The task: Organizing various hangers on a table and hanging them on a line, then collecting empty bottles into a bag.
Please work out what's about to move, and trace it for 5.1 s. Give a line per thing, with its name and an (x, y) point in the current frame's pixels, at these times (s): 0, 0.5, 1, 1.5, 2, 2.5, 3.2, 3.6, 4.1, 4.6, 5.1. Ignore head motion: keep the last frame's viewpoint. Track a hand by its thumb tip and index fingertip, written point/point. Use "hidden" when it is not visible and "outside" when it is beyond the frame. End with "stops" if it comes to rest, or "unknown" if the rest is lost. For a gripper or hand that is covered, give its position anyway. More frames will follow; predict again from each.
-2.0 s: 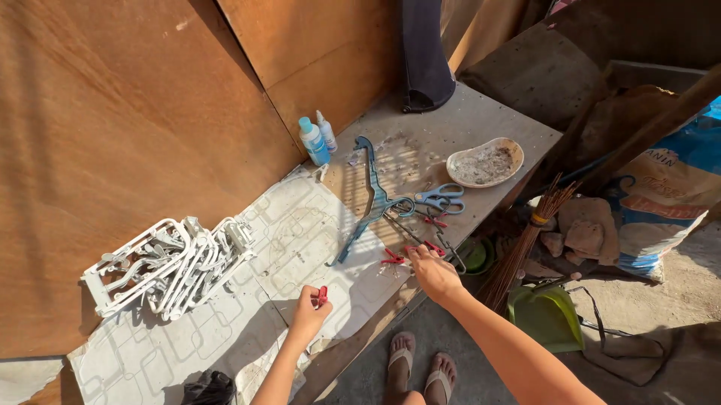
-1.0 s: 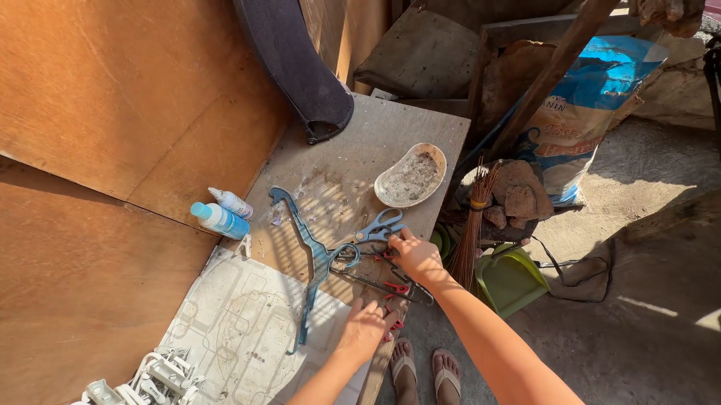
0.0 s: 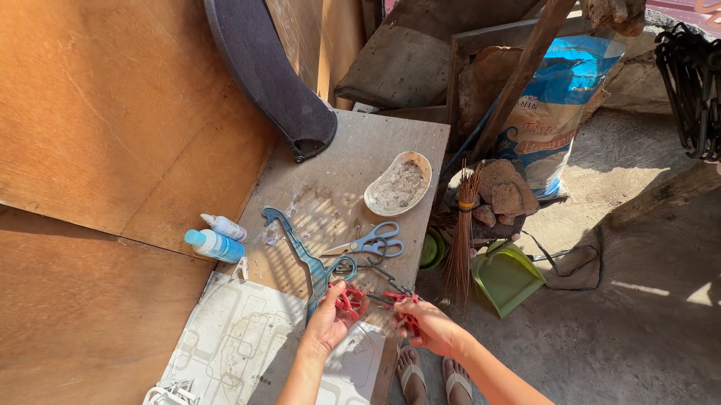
bunch of red clothespins: (350, 301) (399, 295) (478, 324) outside hidden hidden hidden hidden hidden hidden hidden
left hand: (341, 285)/(346, 284) (388, 303)/(394, 284) (488, 335)/(469, 313) outside unknown
right hand: (402, 300)/(398, 307) (400, 282)/(413, 289) (520, 350)/(498, 318) outside unknown

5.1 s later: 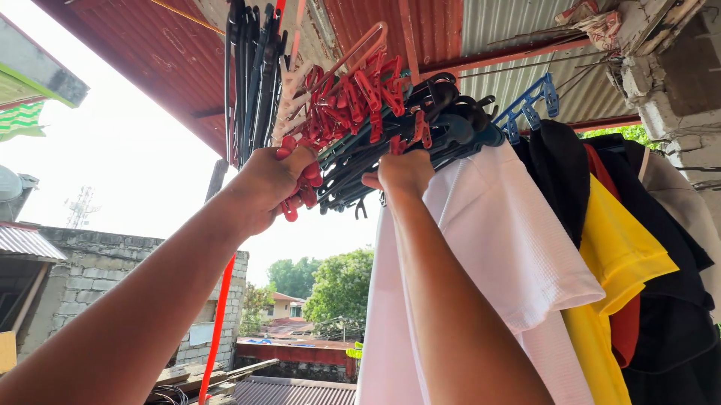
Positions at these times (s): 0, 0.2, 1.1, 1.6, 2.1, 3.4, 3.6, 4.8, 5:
bunch of red clothespins: (301, 182) (284, 184) (340, 206) (289, 215) (285, 211) (281, 201) (273, 204) (292, 254) (285, 253)
left hand: (313, 153)/(314, 174) (302, 160)/(301, 180) (352, 170)/(350, 192) (299, 178)/(302, 191) (292, 175)/(299, 191) (297, 186)/(289, 210) (293, 191)/(276, 220) (320, 216)/(321, 238) (306, 205)/(314, 222)
right hand: (387, 158)/(388, 160) (392, 155)/(389, 161) (353, 196)/(344, 200) (359, 172)/(361, 185) (348, 175)/(358, 185) (342, 185)/(347, 191) (349, 173)/(353, 180) (312, 232)/(317, 205) (310, 221)/(315, 208)

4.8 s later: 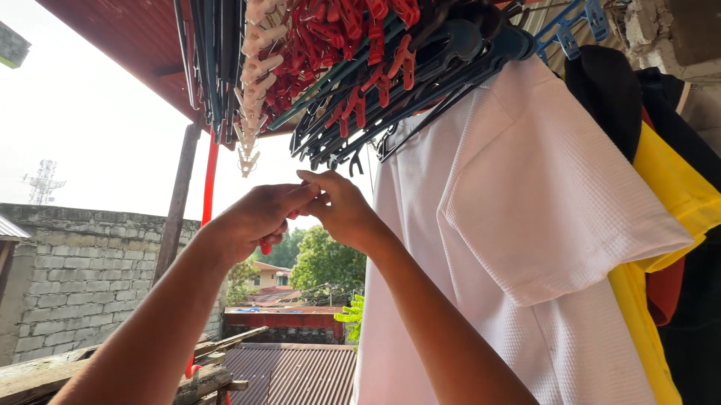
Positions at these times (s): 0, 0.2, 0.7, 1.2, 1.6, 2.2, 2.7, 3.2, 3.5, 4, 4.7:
bunch of red clothespins: (277, 231) (269, 229) (257, 201) (267, 190) (299, 167) (357, 101) (357, 101) hidden hidden hidden hidden
left hand: (309, 183)/(310, 209) (291, 170)/(301, 190) (275, 181)/(267, 155) (267, 169)/(267, 157) (285, 172)/(286, 150) (252, 160)/(246, 145) (210, 170)/(213, 172) unknown
right hand: (300, 202)/(304, 171) (296, 189)/(302, 174) (325, 138)/(326, 139) (317, 136)/(327, 150) (296, 186)/(298, 184) (316, 146)/(321, 146) (320, 133)/(354, 150) unknown

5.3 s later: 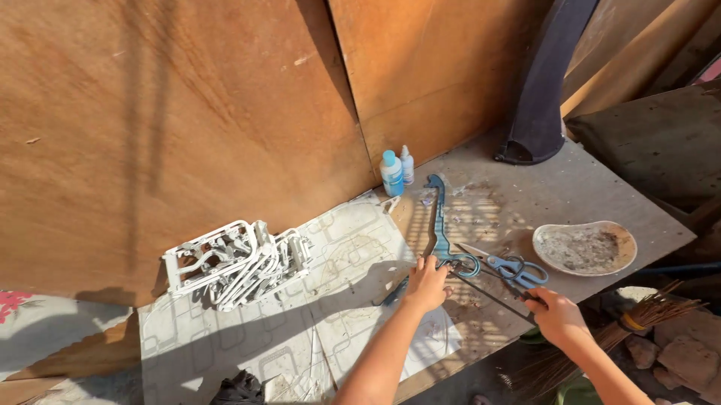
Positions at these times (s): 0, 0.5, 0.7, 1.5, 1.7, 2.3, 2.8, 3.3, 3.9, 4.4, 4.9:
blue plastic hanger: (439, 245) (437, 259) (405, 241) (120, 391) (121, 357) (117, 311) stops
thin black hanger: (491, 287) (505, 315) (480, 323) (193, 395) (184, 363) (151, 320) (151, 320) (151, 320) (151, 320) hidden hidden
white folding clip hanger: (237, 264) (237, 264) (237, 264) (237, 264) (239, 264) (224, 265) (248, 263) (251, 263) (188, 289) stops
white kidney-shaped dish: (585, 247) (585, 247) (585, 247) (585, 247) (585, 247) (585, 247) (585, 247) (585, 247) (585, 247) (585, 247) (565, 242)
left hand: (449, 292)/(448, 275) (479, 282)/(470, 267) (423, 241)/(416, 247) (168, 350)/(175, 348) (161, 320)/(168, 319) (174, 265)/(202, 262) (194, 263)/(214, 261) (207, 275)/(250, 283) (138, 286)/(178, 292) (249, 242)/(248, 229) (478, 279)/(486, 273)
right hand: (526, 304)/(525, 300) (542, 334)/(539, 322) (548, 339)/(534, 322) (227, 332)/(223, 313) (271, 264)/(289, 248) (236, 241)/(264, 239) (279, 250)/(306, 236) (271, 226)/(290, 223) (220, 261)/(243, 254) (287, 274)/(296, 259) (561, 269)/(560, 285)

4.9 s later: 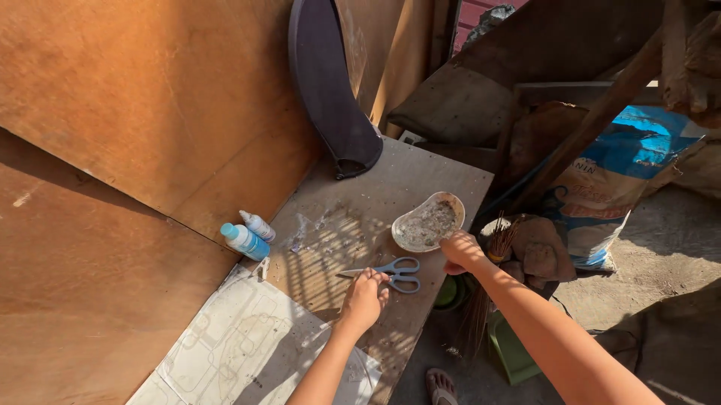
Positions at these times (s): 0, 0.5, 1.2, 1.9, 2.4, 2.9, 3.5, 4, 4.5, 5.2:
blue-handled scissors: (391, 272) (391, 274) (242, 400) outside outside hidden hidden hidden hidden hidden
white kidney-shaped dish: (428, 222) (422, 217) (350, 199) (354, 206) stops
green pet bowl: hidden hidden hidden hidden hidden (458, 295) (431, 272) (423, 349) outside outside
dry brown leaf: hidden hidden hidden hidden hidden hidden hidden hidden (437, 338) outside
left hand: (381, 291)/(386, 281) (406, 306)/(414, 270) outside/(278, 394) outside outside (442, 358)/(440, 346) (415, 326)/(411, 311) (423, 335)/(421, 323) (496, 361)/(488, 349) outside
right hand: (439, 243)/(445, 255) (439, 228)/(438, 242) (360, 213)/(359, 215) (252, 380)/(256, 383) (428, 371)/(428, 362) (471, 350)/(475, 343) (422, 299)/(426, 295) (431, 380)/(433, 380) outside outside

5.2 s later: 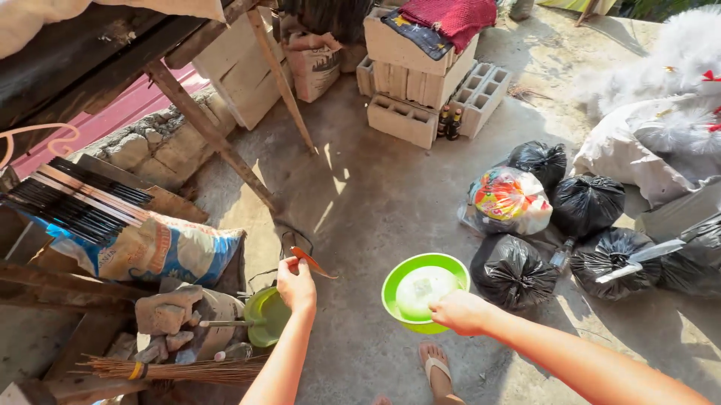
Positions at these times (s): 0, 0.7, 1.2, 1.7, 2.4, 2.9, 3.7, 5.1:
green pet bowl: (426, 292) (270, 281) outside outside outside stops
dry brown leaf: (312, 262) (328, 344) stops
stick broom with yellow band: (180, 371) (180, 371) (180, 371) (180, 371) (207, 369) (228, 399) (244, 382) (179, 402)
left hand: (301, 258)/(296, 260) (223, 400)/(232, 390) outside outside outside outside (199, 370)/(182, 374) (124, 392)/(104, 399)
right hand: (446, 321)/(444, 318) (294, 259)/(293, 262) outside outside (99, 380)/(85, 352) (151, 399)/(136, 403) outside outside

